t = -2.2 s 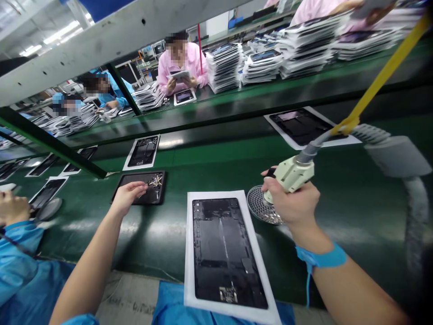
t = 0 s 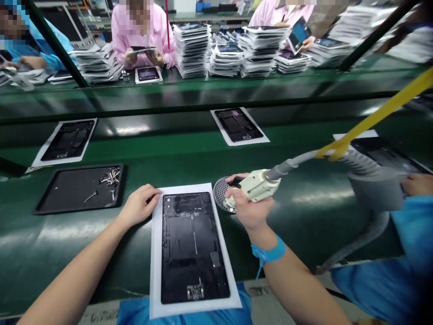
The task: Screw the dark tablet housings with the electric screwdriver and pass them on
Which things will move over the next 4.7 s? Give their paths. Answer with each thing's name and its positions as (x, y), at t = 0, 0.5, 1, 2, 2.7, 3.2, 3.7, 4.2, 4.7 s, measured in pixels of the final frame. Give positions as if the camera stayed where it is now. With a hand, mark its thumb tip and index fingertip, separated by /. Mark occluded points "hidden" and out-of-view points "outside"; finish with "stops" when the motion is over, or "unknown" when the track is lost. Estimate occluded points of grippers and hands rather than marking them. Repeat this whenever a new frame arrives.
pale green electric screwdriver: (258, 186) (257, 187) (197, 176) (189, 178) (230, 175) (262, 173) (268, 169) (273, 174) (272, 173)
dark tablet housing on white sheet: (191, 245) (191, 245) (191, 245) (191, 245) (190, 214) (188, 187) stops
left hand: (159, 196)/(163, 196) (159, 194)/(163, 195) (158, 191)/(165, 191) (170, 200)/(172, 192) (185, 186)/(181, 188) (174, 155)/(174, 159) (177, 156)/(176, 160) (177, 156)/(177, 151) (177, 156)/(177, 153)
right hand: (229, 187)/(233, 182) (229, 187)/(234, 181) (175, 184)/(179, 176) (156, 182)/(164, 181) unknown

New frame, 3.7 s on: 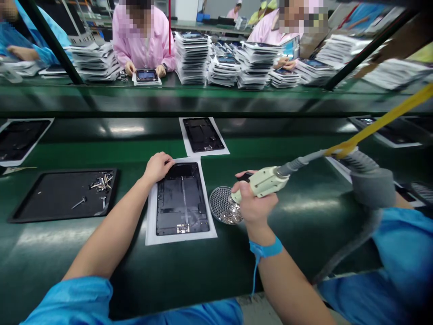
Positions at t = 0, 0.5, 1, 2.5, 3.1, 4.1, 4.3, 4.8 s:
pale green electric screwdriver: (265, 182) (270, 187) (269, 186) (237, 199) (252, 186) (240, 184) (245, 182) (246, 184)
dark tablet housing on white sheet: (181, 197) (180, 197) (181, 197) (171, 206) (146, 155) (67, 139) stops
dark tablet housing on white sheet: (203, 135) (203, 135) (203, 135) (203, 135) (203, 135) (168, 131) (176, 156) (189, 247)
left hand: (174, 161)/(172, 165) (173, 162)/(174, 157) (173, 162)/(173, 159) (165, 182)/(158, 180) (119, 148)/(121, 150) (168, 154)/(170, 154) (170, 184)/(173, 185) (197, 307)/(202, 287)
right hand: (239, 179)/(244, 175) (245, 183)/(247, 182) (243, 183)/(246, 181) (209, 200)/(214, 190) (228, 184)/(228, 182) (223, 185)/(223, 179) (226, 183)/(227, 177) (224, 184)/(227, 178)

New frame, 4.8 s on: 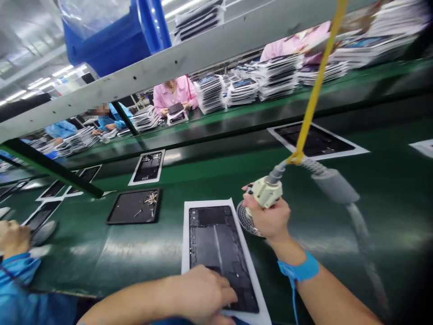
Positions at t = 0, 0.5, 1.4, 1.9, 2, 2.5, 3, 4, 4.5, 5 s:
pale green electric screwdriver: (265, 192) (264, 192) (264, 193) (262, 193) (264, 192) (283, 199) (283, 203) (201, 191) (198, 189) (231, 180)
left hand: (230, 313)/(238, 301) (136, 212)/(143, 211) (185, 213)/(187, 212) (187, 213)/(191, 214) (189, 216)/(191, 216) (187, 211)/(192, 210) (189, 211)/(194, 211) (192, 211)/(198, 211) (193, 212)/(197, 213) (190, 209)/(195, 205)
right hand: (241, 194)/(246, 189) (241, 195)/(245, 195) (241, 195)/(245, 190) (240, 196)/(243, 190) (241, 196)/(244, 191) (254, 198)/(257, 194) (256, 201)/(261, 199) (186, 197)/(190, 190) (183, 195)/(187, 194) (209, 185)/(215, 177)

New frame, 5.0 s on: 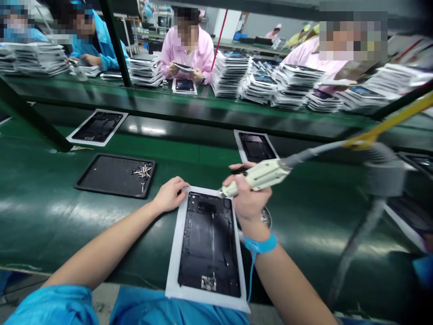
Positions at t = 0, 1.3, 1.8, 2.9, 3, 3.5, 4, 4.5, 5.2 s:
pale green electric screwdriver: (262, 176) (297, 207) (305, 211) (245, 209) (270, 206) (297, 204) (289, 202) stops
dark tablet housing on white sheet: (209, 242) (210, 200) (208, 201) (208, 201) (208, 201) (204, 192) (176, 133) (140, 133) (140, 133)
dark tablet housing on white sheet: (257, 147) (257, 147) (257, 147) (257, 147) (257, 147) (257, 147) (257, 147) (243, 139) (224, 205)
left hand: (186, 191)/(191, 189) (204, 165)/(203, 168) (204, 165)/(204, 168) (194, 165)/(191, 164) (189, 175)/(182, 177) (176, 179)/(173, 180) (156, 129)/(152, 131) (217, 161)/(217, 160) (201, 233)/(198, 234)
right hand: (233, 175)/(239, 167) (267, 199)/(274, 195) (268, 201)/(273, 196) (223, 209)/(226, 200) (243, 205)/(245, 196) (271, 198)/(270, 195) (266, 198)/(267, 193) (266, 198)/(265, 193) (264, 197)/(262, 193)

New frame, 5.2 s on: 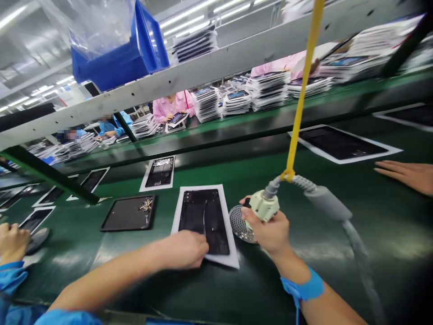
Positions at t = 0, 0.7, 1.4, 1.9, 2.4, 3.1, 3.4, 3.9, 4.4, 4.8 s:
pale green electric screwdriver: (263, 206) (263, 206) (263, 206) (263, 206) (261, 207) (265, 213) (265, 213) (251, 207) (192, 204) (192, 206)
dark tablet housing on white sheet: (204, 222) (209, 278) stops
left hand: (202, 256)/(199, 257) (148, 217)/(151, 221) (176, 223)/(179, 223) (183, 226)/(185, 231) (191, 239)/(188, 228) (186, 212)/(188, 215) (186, 212)/(189, 215) (188, 211)/(192, 214) (189, 212)/(193, 217) (190, 211)/(191, 219)
right hand: (241, 206)/(242, 202) (240, 207)/(246, 215) (240, 207)/(244, 210) (240, 208)/(242, 207) (240, 209)/(242, 207) (240, 214)/(243, 209) (240, 214)/(245, 208) (228, 207)/(232, 202) (177, 210)/(179, 208) (176, 213)/(180, 212)

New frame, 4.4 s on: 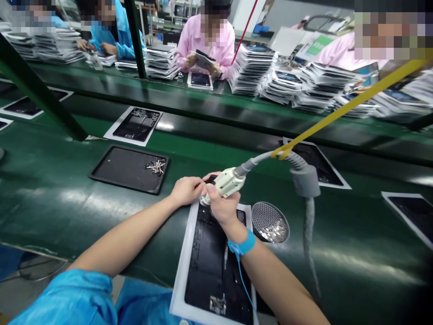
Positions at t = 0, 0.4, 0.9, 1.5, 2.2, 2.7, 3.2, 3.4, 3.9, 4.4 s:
pale green electric screwdriver: (227, 183) (223, 184) (323, 205) (325, 219) (324, 219) (279, 222) (260, 225) (255, 225) (325, 216) (319, 220)
dark tablet housing on white sheet: (218, 264) (218, 264) (218, 264) (223, 224) (223, 203) (217, 203) (217, 203) (217, 203) (223, 205) (220, 194)
left hand: (202, 186)/(202, 192) (204, 185)/(201, 193) (203, 187)/(203, 188) (217, 179)/(212, 182) (213, 164)/(210, 167) (214, 166)/(212, 168) (215, 167)/(213, 169) (215, 166)/(213, 169) (198, 195)/(183, 194) (187, 173)/(186, 178)
right hand: (205, 184)/(205, 181) (201, 186)/(202, 185) (285, 195)/(289, 191) (291, 210)/(296, 205) (290, 209)/(296, 205) (252, 219)/(255, 208) (231, 223)/(231, 212) (228, 223)/(230, 213) (292, 209)/(291, 204) (286, 210)/(285, 207)

